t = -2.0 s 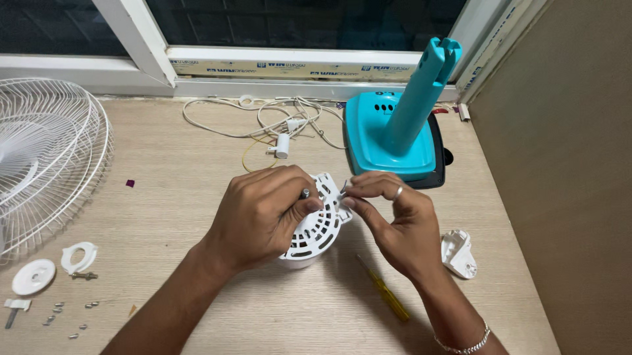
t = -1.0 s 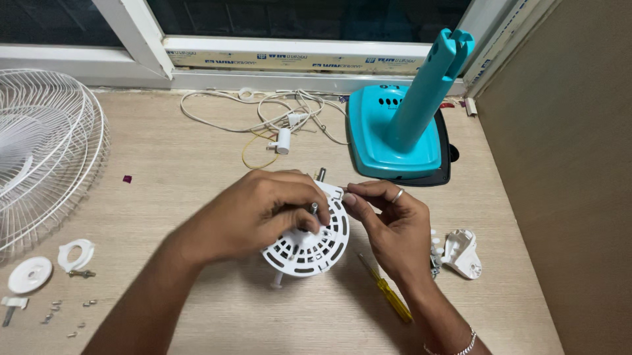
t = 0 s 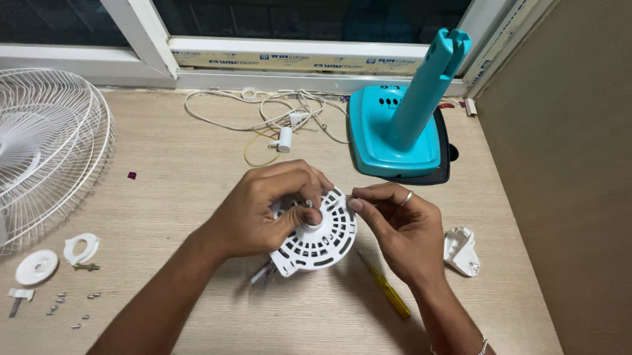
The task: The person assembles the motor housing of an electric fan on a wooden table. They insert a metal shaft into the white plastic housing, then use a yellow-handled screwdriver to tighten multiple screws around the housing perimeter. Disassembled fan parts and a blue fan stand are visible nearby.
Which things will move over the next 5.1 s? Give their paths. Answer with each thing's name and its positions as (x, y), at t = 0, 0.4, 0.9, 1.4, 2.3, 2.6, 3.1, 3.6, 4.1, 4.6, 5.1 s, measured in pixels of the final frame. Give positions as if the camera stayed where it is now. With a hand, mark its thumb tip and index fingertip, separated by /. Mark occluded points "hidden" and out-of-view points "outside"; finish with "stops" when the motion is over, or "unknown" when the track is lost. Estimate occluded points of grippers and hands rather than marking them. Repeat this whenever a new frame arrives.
white fan motor housing: (314, 233) (311, 235) (317, 225) (322, 225) (320, 227) (320, 225) (319, 225) (320, 222) (315, 218) (318, 216) (321, 213)
small metal screw: (350, 195) (340, 202) (354, 211) (347, 209) (345, 215) (340, 221) (339, 220) (337, 226) hidden hidden hidden
left hand: (325, 220)/(309, 214) (302, 224)/(314, 227) (301, 207)/(309, 215) (303, 221)/(314, 226) (304, 228)/(311, 235) (306, 227)/(313, 234) (305, 225)/(314, 230) (312, 234)/(318, 230) (329, 231)/(326, 237) (334, 230)/(335, 234) (331, 225)/(331, 232)
right hand: (356, 208)/(355, 196) (352, 213)/(349, 201) (365, 220)/(359, 208) (358, 222)/(351, 210) (357, 223)/(349, 213) (355, 226)/(347, 220) (354, 227)/(346, 219) (352, 230)/(344, 221) (352, 229)/(343, 216) stops

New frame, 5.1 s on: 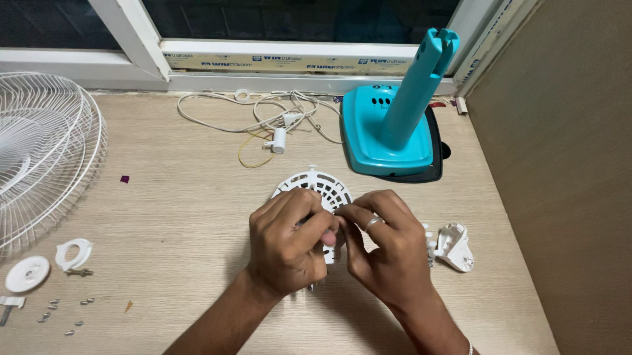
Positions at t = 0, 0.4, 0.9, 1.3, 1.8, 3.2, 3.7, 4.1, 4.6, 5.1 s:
yellow-handled screwdriver: (382, 280) (382, 280) (382, 280) (382, 280) (382, 280) (382, 280) (382, 280) (382, 280) (380, 281) (406, 237)
left hand: (326, 221)/(326, 227) (320, 221)/(323, 228) (320, 225)/(321, 229) (319, 226)/(318, 229) (323, 227)/(322, 232) (339, 241)/(331, 244) (332, 244)/(328, 246) (327, 235)/(325, 239) (321, 234)/(323, 235) (316, 231)/(319, 236)
right hand: (345, 223)/(343, 211) (372, 249)/(379, 241) (341, 231)/(339, 212) (338, 229)/(342, 213) (345, 226)/(346, 212) (344, 230)/(347, 225) (347, 230)/(353, 232) (340, 228)/(345, 223) (371, 282)/(387, 268) (409, 226)/(391, 207)

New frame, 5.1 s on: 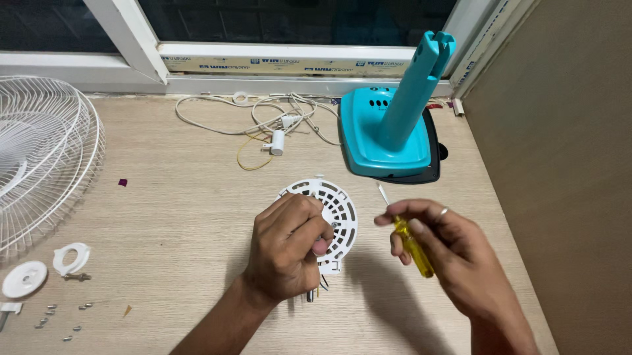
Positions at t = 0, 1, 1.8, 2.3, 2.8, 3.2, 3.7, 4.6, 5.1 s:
yellow-handled screwdriver: (408, 237) (383, 222) (365, 229) (399, 203) (381, 220) (356, 228) (343, 238) (354, 239) hidden
right hand: (409, 226)/(391, 208) (365, 230)/(408, 196) (366, 235)/(384, 198) (393, 209)/(396, 187) (366, 227)/(391, 199) (362, 232)/(368, 205) (346, 238)/(359, 213) (354, 245)/(362, 224) (357, 240)/(347, 228)

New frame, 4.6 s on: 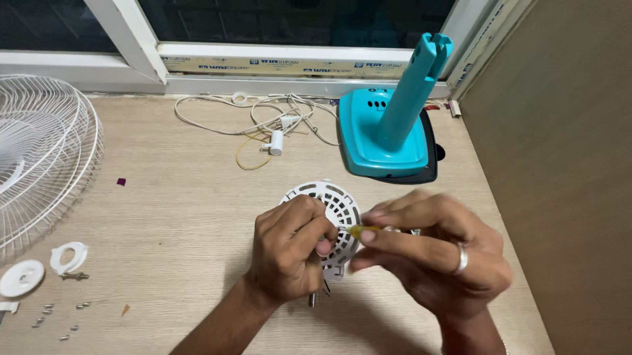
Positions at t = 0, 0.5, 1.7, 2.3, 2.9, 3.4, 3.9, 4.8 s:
yellow-handled screwdriver: (361, 231) hidden (363, 225) (359, 228) (354, 231) (389, 222) (420, 213) hidden
left hand: (324, 237)/(323, 236) (327, 238)/(323, 237) (321, 241)/(322, 238) (327, 240)/(323, 239) (331, 238)/(322, 239) (318, 238)/(316, 239) (314, 235)/(318, 240) (302, 220)/(322, 225)
right hand: (356, 244)/(364, 223) (359, 239)/(349, 227) (355, 235)/(368, 204) (336, 243)/(348, 217) (337, 243)/(353, 207) (347, 246)/(356, 226) (418, 201)/(451, 162) (349, 237)/(347, 225)

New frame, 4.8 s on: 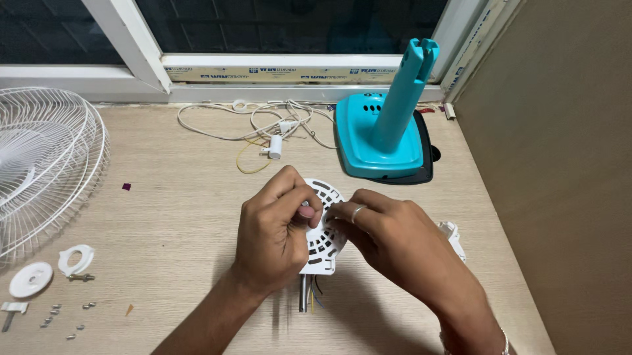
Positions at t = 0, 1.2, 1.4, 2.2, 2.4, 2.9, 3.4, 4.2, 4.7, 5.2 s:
yellow-handled screwdriver: hidden (364, 203) (366, 199) (359, 205) (357, 208) (357, 212) (360, 216) (360, 225) (362, 233) (362, 239)
small metal screw: hidden hidden hidden (334, 204) (331, 205) (332, 210) (330, 212) (331, 221) hidden hidden
left hand: (293, 215)/(311, 219) (324, 217)/(322, 200) (324, 217)/(330, 205) (292, 230)/(314, 226) (299, 230)/(313, 232) (306, 237)/(311, 241) (304, 235)/(313, 236) (305, 249)/(310, 249) (306, 246)/(315, 248) (308, 252)/(318, 253)
right hand: (338, 231)/(336, 219) (346, 206)/(343, 196) (347, 200)/(342, 201) (344, 203)/(336, 209) (341, 208)/(334, 212) (342, 215)/(334, 217) (342, 216)/(334, 218) (342, 225)/(335, 226) (343, 234)/(336, 235) (342, 244)/(338, 241)

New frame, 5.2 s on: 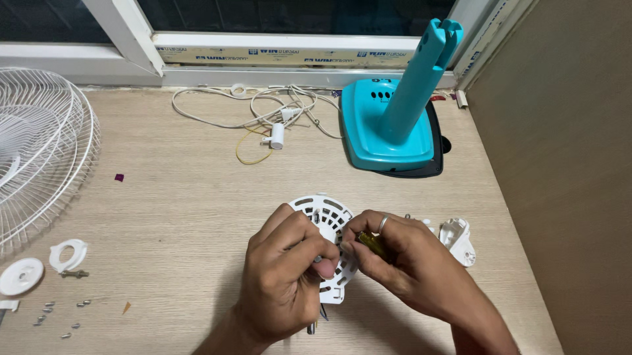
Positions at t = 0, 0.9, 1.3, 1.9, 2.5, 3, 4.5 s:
yellow-handled screwdriver: (373, 244) (374, 249) (374, 251) (378, 253) (381, 255) (379, 254) (434, 224)
right hand: (352, 249)/(347, 245) (345, 254)/(349, 250) (348, 251)/(350, 248) (352, 257)/(354, 251) (350, 253)/(351, 251) (354, 253)/(354, 251) (442, 223)/(452, 173)

